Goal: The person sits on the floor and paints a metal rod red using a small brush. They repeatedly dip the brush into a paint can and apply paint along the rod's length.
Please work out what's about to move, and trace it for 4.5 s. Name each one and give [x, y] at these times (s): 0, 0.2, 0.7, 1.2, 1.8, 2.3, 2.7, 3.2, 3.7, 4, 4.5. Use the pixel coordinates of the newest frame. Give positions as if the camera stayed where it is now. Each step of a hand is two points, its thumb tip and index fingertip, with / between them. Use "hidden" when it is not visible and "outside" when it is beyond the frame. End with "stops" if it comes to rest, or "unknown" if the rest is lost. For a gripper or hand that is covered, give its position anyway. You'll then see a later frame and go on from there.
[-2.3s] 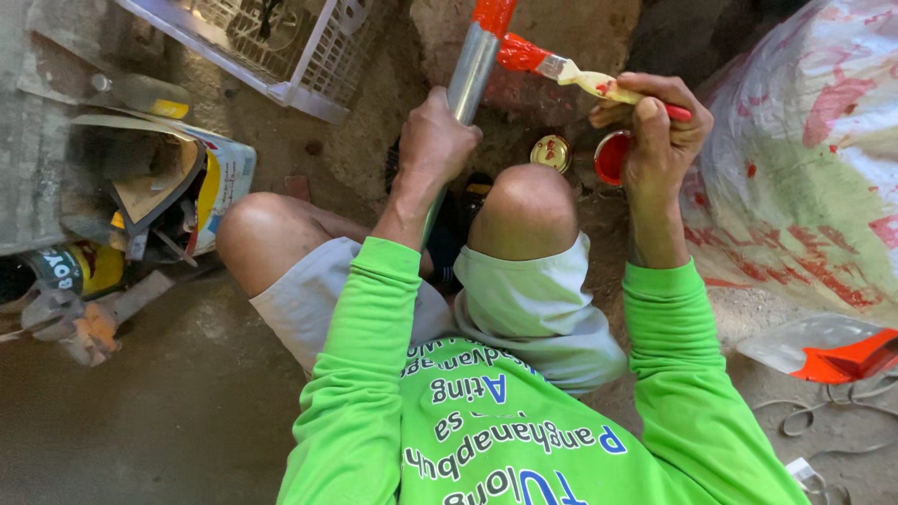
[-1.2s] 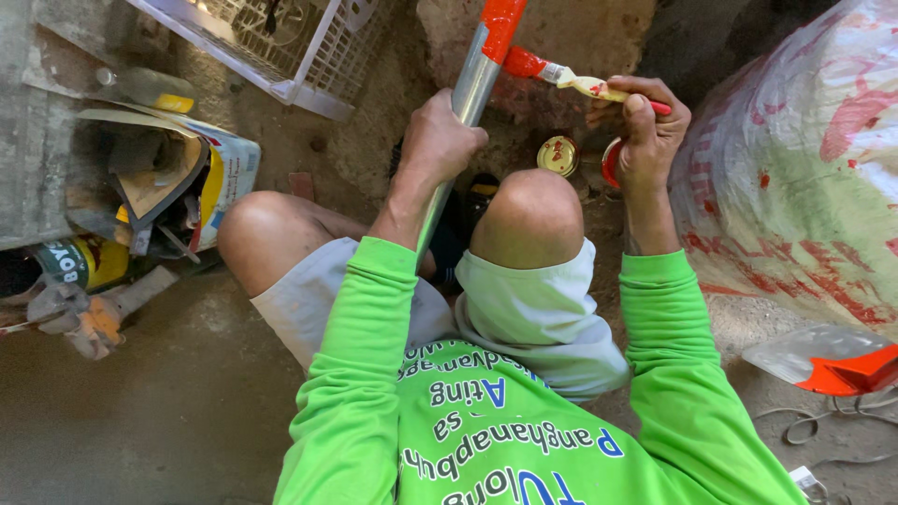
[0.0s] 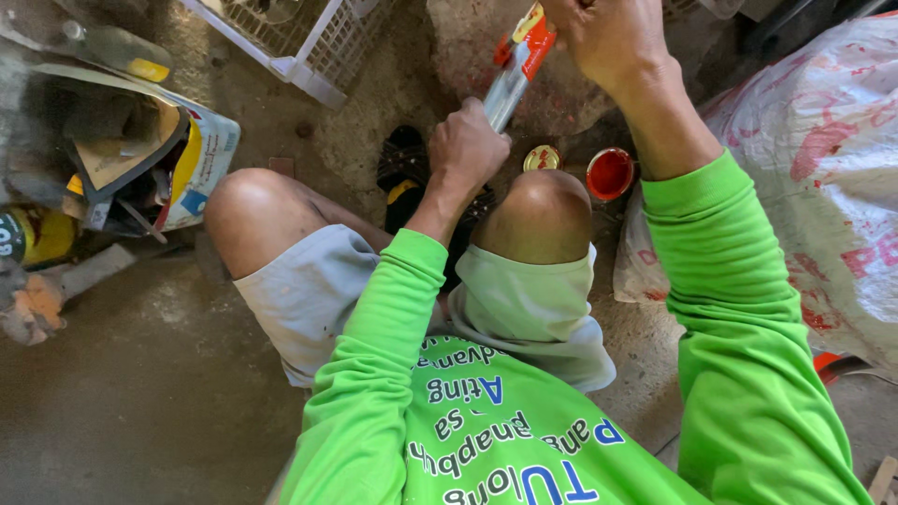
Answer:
metal rod partly painted red: [494, 118] [489, 115] [484, 113] [485, 115] [479, 125] [482, 120] stops
small paintbrush with cream and red handle: [529, 24] [539, 33] [593, 78] [593, 50] [525, 18] [526, 29] [569, 64] [561, 46] [542, 61] [583, 86] [536, 26]
left hand: [499, 134]/[477, 120] [496, 133]/[476, 118] [491, 131]/[471, 118] [500, 142]/[466, 102] [496, 162]/[486, 157] [477, 143]/[455, 121] [472, 146]/[452, 125] [472, 146]/[452, 124] [465, 137]/[451, 121] [468, 133]/[453, 120] [474, 141]/[458, 122]
right hand: outside/[560, 17] outside/[563, 13] [633, 67]/[612, 75] [635, 31]/[607, 40] outside/[558, 30] outside/[540, 8] [607, 43]/[588, 50] [596, 26]/[575, 38] [572, 45]/[558, 49] [622, 74]/[599, 79] outside/[552, 11]

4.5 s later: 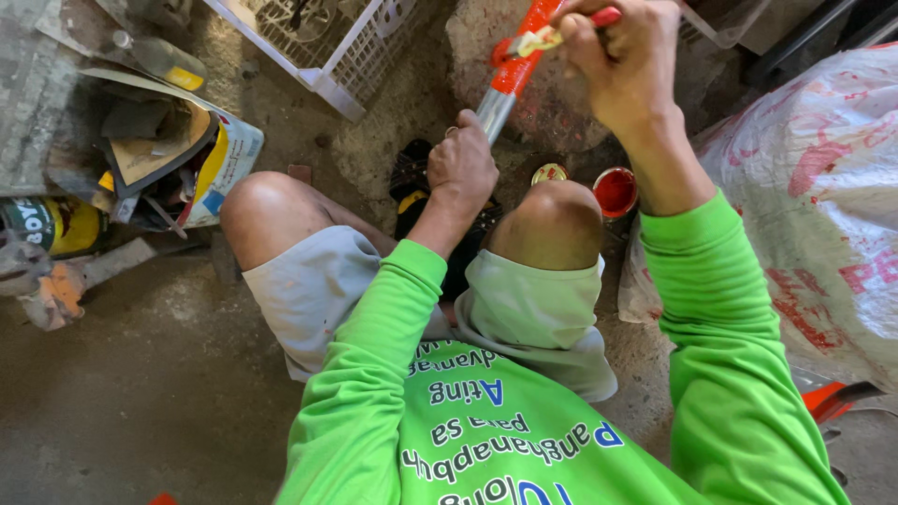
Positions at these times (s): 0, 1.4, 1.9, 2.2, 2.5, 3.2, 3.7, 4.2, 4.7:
small paintbrush with cream and red handle: [543, 38] [652, 110] [598, 88] [552, 66] [524, 54] [575, 91] [553, 55] [537, 65] [530, 52]
left hand: [482, 149]/[466, 130] [494, 164]/[475, 130] [479, 157]/[470, 138] [479, 160]/[469, 138] [480, 160]/[468, 139] [474, 158]/[465, 137] [480, 158]/[467, 138] stops
right hand: [576, 12]/[558, 24] [692, 102]/[673, 102] [626, 70]/[611, 77] [575, 40]/[572, 56] [541, 16]/[567, 54] [609, 81]/[591, 86] [573, 32]/[566, 44] [548, 43]/[559, 49] [553, 26]/[548, 33]

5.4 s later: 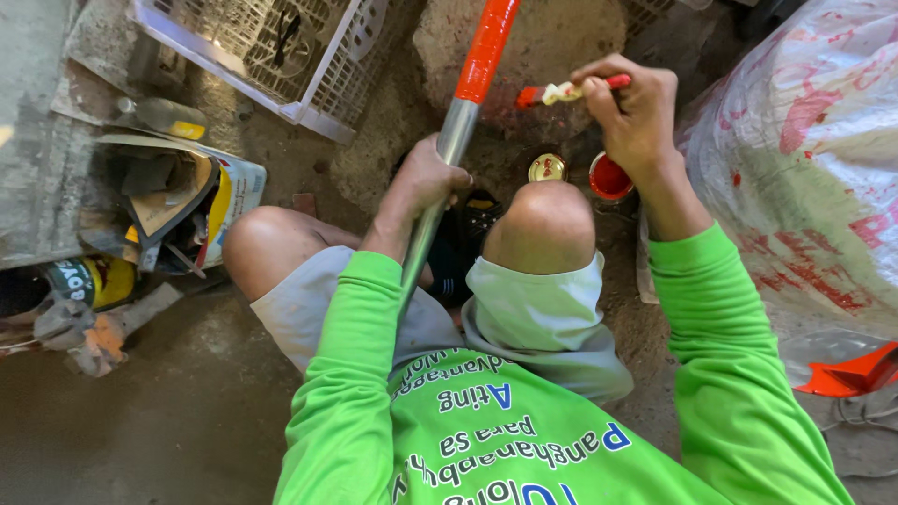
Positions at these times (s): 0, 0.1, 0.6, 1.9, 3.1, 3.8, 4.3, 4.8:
small paintbrush with cream and red handle: [565, 93] [552, 85] [515, 52] [643, 174] [646, 226] [649, 194] [563, 123] [563, 135]
left hand: [469, 179]/[460, 152] [474, 181]/[463, 154] [471, 167]/[442, 149] [462, 169]/[432, 143] [470, 182]/[451, 154] [472, 185]/[459, 153] [475, 185]/[467, 155] [476, 187]/[469, 156]
right hand: [591, 78]/[578, 78] [569, 67]/[560, 72] [536, 30]/[527, 35] [651, 175]/[647, 173] [663, 235]/[659, 227] [681, 213]/[671, 202] [611, 138]/[590, 125] [607, 142]/[590, 133]

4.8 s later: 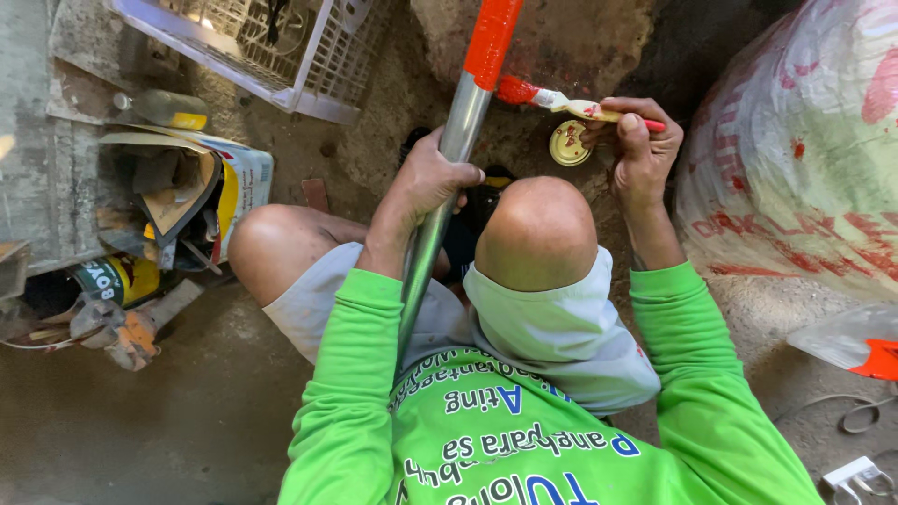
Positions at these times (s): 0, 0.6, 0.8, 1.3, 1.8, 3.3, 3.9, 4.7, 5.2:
metal rod partly painted red: [462, 129] [476, 129] [479, 124] [478, 121] [475, 126] [483, 129] [475, 123] [487, 120] [485, 119]
small paintbrush with cream and red handle: [578, 108] [552, 66] [505, 46] [467, 58] [542, 91] [489, 59] [486, 71] [491, 66] [510, 85]
left hand: [480, 176]/[472, 138] [482, 170]/[459, 135] [480, 170]/[455, 143] [477, 157]/[454, 144] [483, 160]/[451, 139] [505, 175]/[487, 158] [474, 158]/[452, 140] [477, 156]/[458, 138] [476, 148]/[453, 134]
right hand: [631, 114]/[610, 102] [592, 45]/[572, 47] [536, 12]/[520, 23] [467, 32]/[479, 35] [578, 78]/[560, 79] [522, 32]/[513, 47] [505, 50]/[497, 51] [511, 39]/[505, 57] [534, 65]/[524, 67]

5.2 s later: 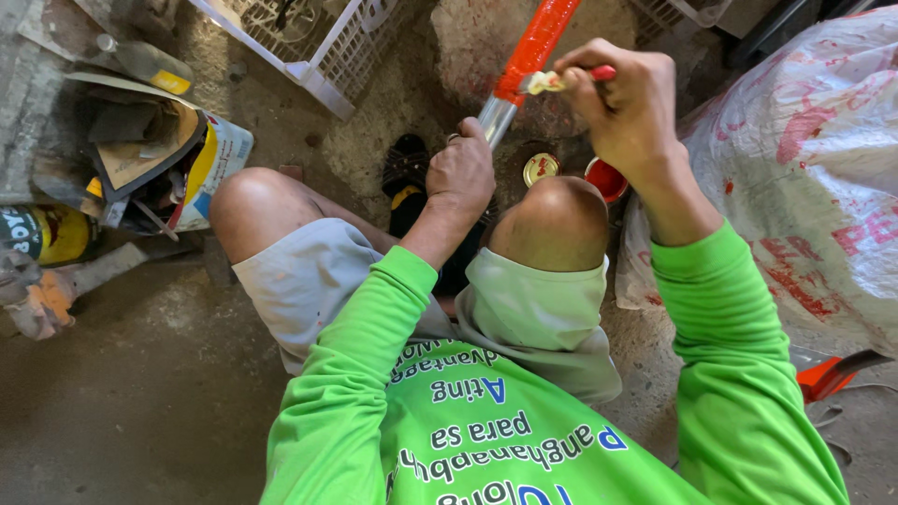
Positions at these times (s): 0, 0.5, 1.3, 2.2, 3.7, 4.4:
metal rod partly painted red: [491, 126] [492, 134] [498, 140] [502, 142] [477, 123] [474, 123]
small paintbrush with cream and red handle: [550, 81] [586, 99] [517, 69] [579, 77] [490, 39] [547, 80]
left hand: [476, 151]/[460, 133] [488, 163]/[459, 125] [496, 167]/[474, 150] [507, 172]/[479, 151] [464, 155]/[451, 141] [462, 155]/[449, 142]
right hand: [575, 68]/[565, 69] [613, 86]/[600, 86] [523, 37]/[531, 47] [618, 68]/[600, 75] [501, 5]/[523, 21] [576, 69]/[563, 74]

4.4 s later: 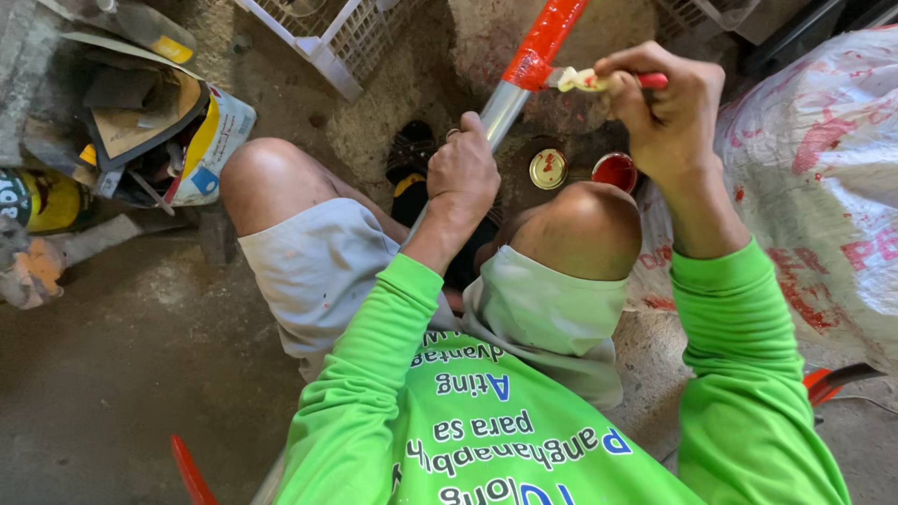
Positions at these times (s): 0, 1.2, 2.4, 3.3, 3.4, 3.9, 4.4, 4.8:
small paintbrush with cream and red handle: [584, 80] [531, 27] [597, 19] [650, 66] [644, 72] [604, 20] [629, 63] [598, 84]
left hand: [481, 151]/[470, 137] [494, 160]/[478, 142] [491, 159]/[480, 142] [502, 169]/[487, 144] [500, 169]/[484, 144] [492, 160]/[479, 144] stops
right hand: [616, 71]/[601, 75] outside/[572, 11] [625, 2]/[627, 17] [690, 58]/[670, 61] [684, 57]/[667, 59] outside/[622, 12] [666, 49]/[647, 60] [626, 64]/[615, 77]

